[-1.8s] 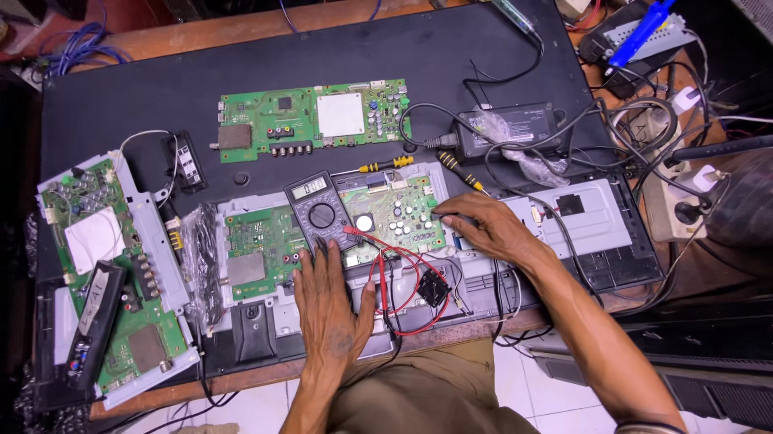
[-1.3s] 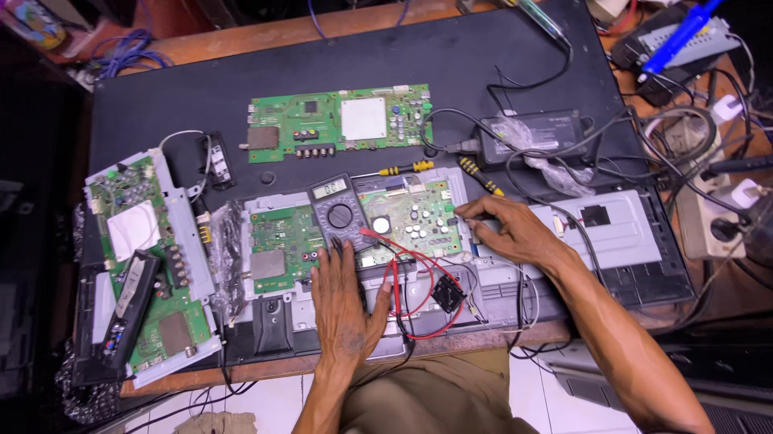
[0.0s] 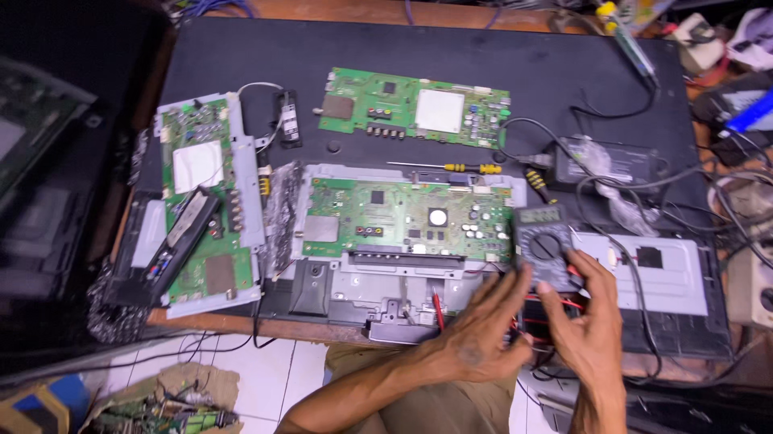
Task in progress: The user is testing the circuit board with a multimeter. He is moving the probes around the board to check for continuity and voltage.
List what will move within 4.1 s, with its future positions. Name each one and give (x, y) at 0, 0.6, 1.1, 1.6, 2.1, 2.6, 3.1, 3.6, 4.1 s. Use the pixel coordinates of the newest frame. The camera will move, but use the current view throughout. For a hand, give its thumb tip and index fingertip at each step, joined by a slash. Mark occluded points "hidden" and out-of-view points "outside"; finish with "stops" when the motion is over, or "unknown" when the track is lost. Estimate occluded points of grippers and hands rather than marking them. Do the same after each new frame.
black digital multimeter with leads: (545, 247) (549, 252) (555, 249) (567, 245) (559, 251) stops
left hand: (527, 342)/(528, 268) (500, 308)/(499, 251) (486, 284)/(497, 285) (485, 291)/(487, 285) (472, 282)/(483, 268) (473, 274)/(485, 267) (479, 272)/(484, 269) (485, 267)/(482, 271) (488, 271)/(483, 275)
right hand: (544, 288)/(568, 252) (557, 283)/(579, 258) (489, 318)/(507, 287) (535, 279)/(563, 256) (492, 271)/(494, 267) (501, 269)/(501, 272) (501, 276)/(494, 271) (501, 272)/(496, 272) (500, 273)/(499, 279)

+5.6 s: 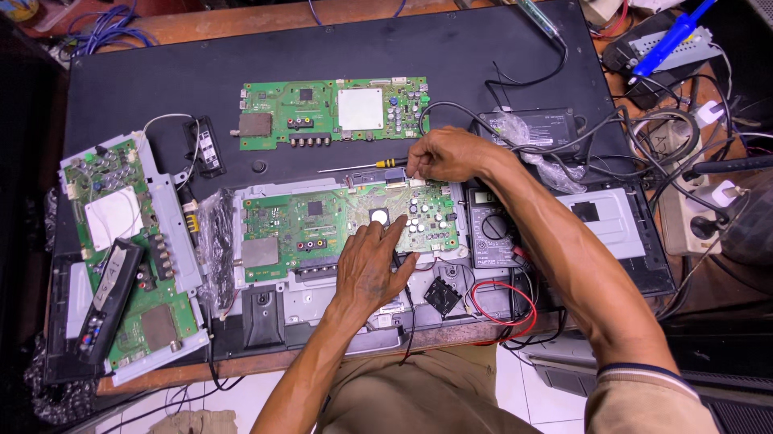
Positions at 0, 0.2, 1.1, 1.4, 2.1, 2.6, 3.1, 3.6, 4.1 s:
thick black screwdriver with yellow stripes: hidden hidden hidden hidden hidden hidden (455, 132) (447, 145) (437, 153)
left hand: (413, 257)/(405, 217) (413, 256)/(406, 217) (412, 255)/(405, 217) (412, 260)/(406, 221) (420, 267)/(406, 222) (383, 190)/(382, 168) (391, 181)/(391, 172) stops
right hand: (420, 174)/(409, 176) (417, 173)/(408, 178) (421, 172)/(416, 179) (417, 167)/(410, 174) (471, 173)/(473, 163) (472, 155)/(468, 149) (459, 139)/(454, 114) (434, 151)/(441, 121) (415, 178)/(418, 161)

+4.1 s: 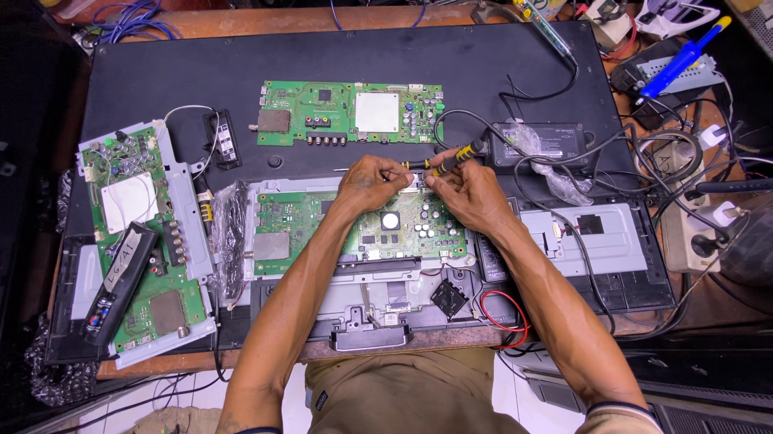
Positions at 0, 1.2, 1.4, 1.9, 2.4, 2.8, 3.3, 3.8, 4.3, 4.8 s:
thick black screwdriver with yellow stripes: (457, 156) (439, 160) (439, 161) (441, 164) (443, 164) (432, 165) stops
right hand: (431, 180)/(434, 164) (428, 179)/(426, 171) (428, 180)/(426, 174) (429, 180)/(426, 178) (423, 177)/(419, 170) (411, 182)/(408, 178) stops

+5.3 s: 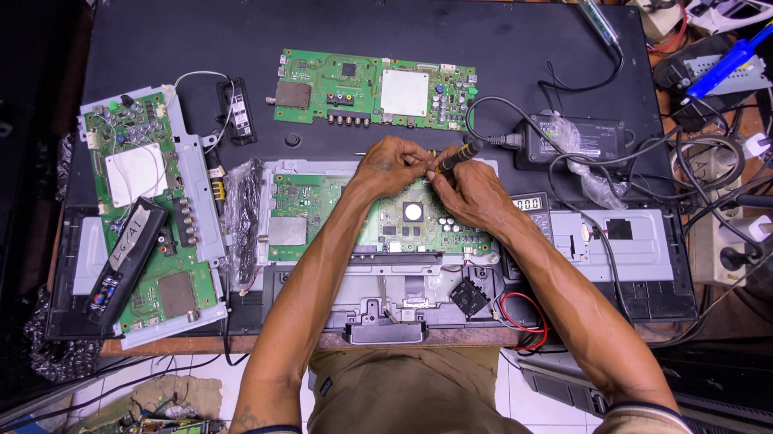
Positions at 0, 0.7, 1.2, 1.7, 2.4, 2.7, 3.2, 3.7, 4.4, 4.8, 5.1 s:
thick black screwdriver with yellow stripes: (454, 158) (451, 165) (462, 157) (572, 141) (516, 162) (513, 169) (529, 168) stops
slim yellow and black screwdriver: (437, 156) (437, 156) (437, 156) (437, 156) (429, 136) (450, 120) (498, 148) (485, 120) (508, 135) (504, 134) (499, 135)
left hand: (425, 171)/(433, 166) (424, 169)/(434, 165) (427, 158)/(432, 164) (309, 74)/(353, 87) (400, 142)/(395, 144) (414, 137)/(415, 132) (461, 163)/(467, 151) (468, 152)/(465, 132) (446, 171)/(442, 163) stops
right hand: (443, 176)/(439, 170) (433, 179)/(432, 166) (438, 173)/(436, 165) (529, 160)/(527, 150) (536, 181)/(528, 172) (539, 172)/(534, 163) (504, 156)/(544, 106) (454, 167)/(445, 150) (462, 161)/(464, 156) (464, 162)/(464, 160) (461, 165)/(460, 164)

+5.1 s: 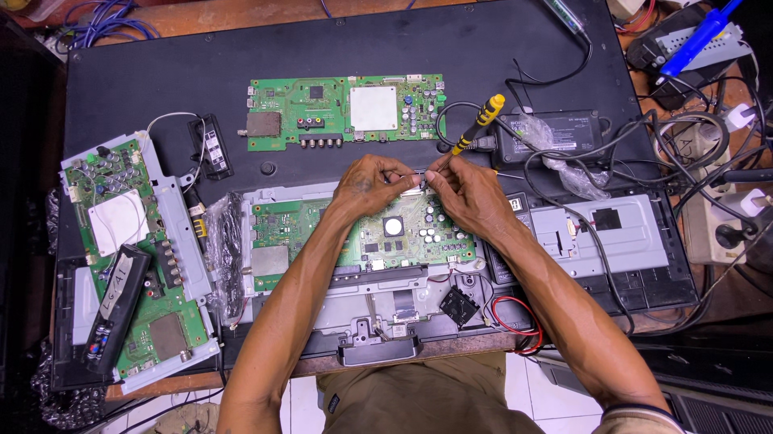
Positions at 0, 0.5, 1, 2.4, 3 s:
slim yellow and black screwdriver: (463, 143) (465, 146) (463, 152) (493, 173) (490, 172)
left hand: (416, 183)/(414, 177) (415, 182)/(415, 178) (406, 168)/(407, 168) (417, 300)/(392, 192) (393, 288)/(392, 195)
right hand: (432, 176)/(431, 174) (435, 176)/(433, 173) (435, 180)/(432, 178) (513, 202)/(510, 182) (520, 207)/(516, 191)

